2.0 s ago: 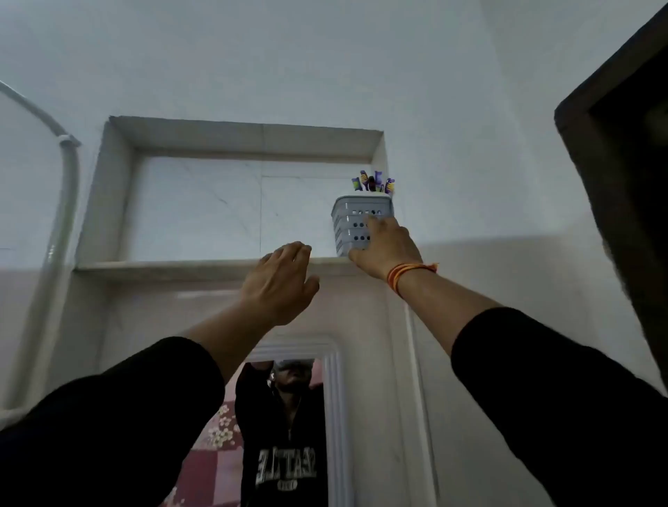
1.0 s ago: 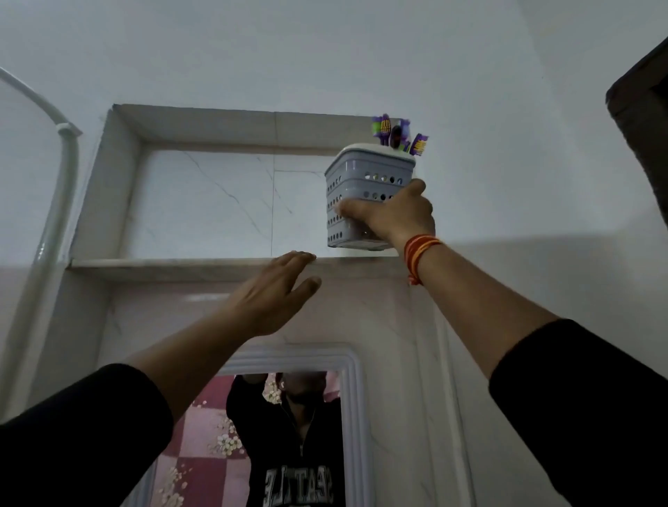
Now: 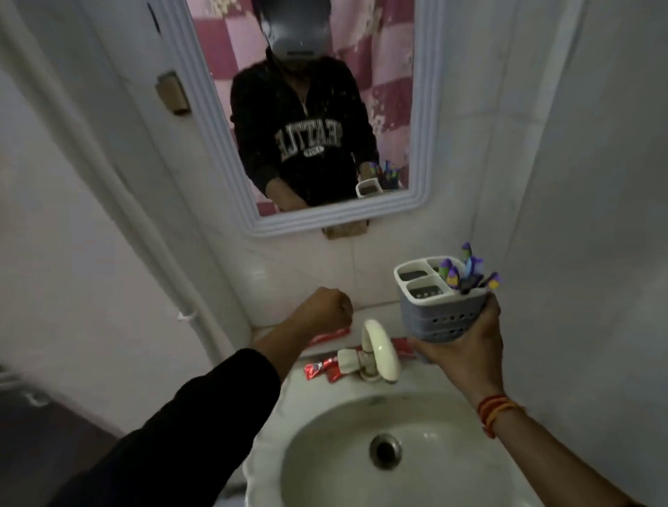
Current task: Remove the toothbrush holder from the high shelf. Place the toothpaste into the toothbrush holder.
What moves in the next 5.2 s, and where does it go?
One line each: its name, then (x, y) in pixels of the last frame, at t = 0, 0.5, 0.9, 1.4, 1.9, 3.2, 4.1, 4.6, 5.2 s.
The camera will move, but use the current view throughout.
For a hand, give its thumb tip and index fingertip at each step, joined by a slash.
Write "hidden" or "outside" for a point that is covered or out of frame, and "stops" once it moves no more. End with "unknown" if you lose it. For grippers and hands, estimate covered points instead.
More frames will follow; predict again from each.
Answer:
grey perforated toothbrush holder with brushes: (443, 299) (447, 357) (449, 365) (433, 349) (431, 353) (433, 343) (432, 345) (433, 343) (429, 339)
large red toothpaste tube: (401, 347) (401, 347) (402, 333) (429, 244) (432, 279) (436, 314) stops
small red toothpaste tube: (318, 368) (318, 368) (318, 368) (318, 368) hidden (319, 367) (417, 297) hidden hidden
left hand: (344, 321)/(349, 318) (382, 337)/(381, 328) (394, 348)/(385, 338) (429, 273)/(419, 264) (445, 300)/(434, 287) (330, 348)/(332, 338) (408, 277)/(410, 271) (367, 297)/(365, 301) (339, 380)/(336, 366)
right hand: (406, 343)/(471, 287) (417, 398)/(470, 361) (423, 408)/(468, 374) (413, 390)/(450, 358) (414, 386)/(450, 343) (419, 386)/(449, 340) (417, 384)/(443, 348) (415, 380)/(439, 349) (423, 372)/(439, 340)

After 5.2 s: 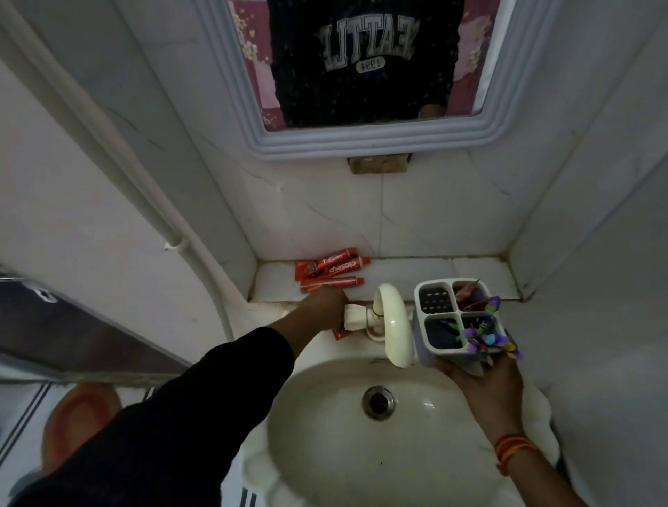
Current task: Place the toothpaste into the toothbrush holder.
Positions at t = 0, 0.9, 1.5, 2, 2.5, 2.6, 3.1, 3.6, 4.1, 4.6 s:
flattened red toothpaste tube: (340, 332) (453, 302) (432, 329) stops
slim red toothpaste tube: (332, 283) (332, 283) (332, 283) (355, 277) (448, 301) (447, 318) (439, 328) stops
red Closeup toothpaste tube: (338, 269) (338, 269) (338, 269) (338, 269) hidden hidden hidden (339, 266) (389, 263) (347, 281)
red toothpaste tube with blue marking: (327, 261) (327, 261) (327, 261) (327, 261) (327, 261) (327, 261) hidden hidden hidden (441, 270)
left hand: (342, 334)/(342, 317) (458, 266)/(470, 258) (371, 274)/(371, 266) (359, 283)/(358, 269) (445, 295)/(453, 282) (447, 311)/(454, 300) (373, 260)/(375, 258) (347, 269)/(358, 257) (391, 276)/(395, 255) (425, 280)/(449, 251)
right hand: (440, 363)/(468, 322) (431, 362)/(467, 326) (427, 364)/(465, 324) (428, 362)/(467, 324) (437, 364)/(468, 326) (432, 364)/(465, 324) (429, 364)/(467, 325) stops

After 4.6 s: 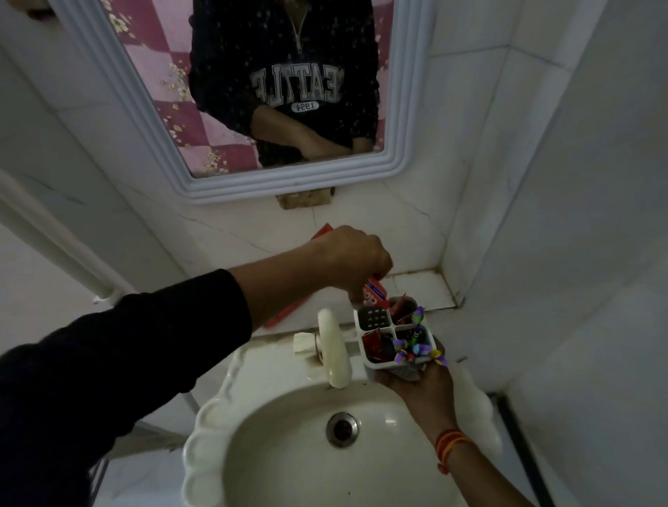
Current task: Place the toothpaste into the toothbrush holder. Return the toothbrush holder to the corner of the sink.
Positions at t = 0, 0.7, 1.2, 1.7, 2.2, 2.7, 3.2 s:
grey perforated toothbrush holder with brushes: (396, 336) (395, 334) (394, 334) (393, 335) (394, 335) (395, 335) (419, 304)
red Closeup toothpaste tube: (287, 312) (287, 312) (302, 299) (372, 287) (374, 313) (376, 320) (376, 320)
red toothpaste tube with blue marking: (371, 290) (367, 315) stops
left hand: (358, 300)/(377, 271) (325, 274)/(327, 277) (307, 310)/(303, 297) (377, 285)/(369, 266) (371, 298)/(377, 293) (358, 300)/(356, 310) (376, 275)/(385, 280)
right hand: (370, 378)/(402, 338) (370, 382)/(402, 338) (372, 381)/(401, 339) (370, 381)/(401, 339) (372, 381)/(401, 338) (376, 382)/(402, 338) (410, 344)/(427, 310)

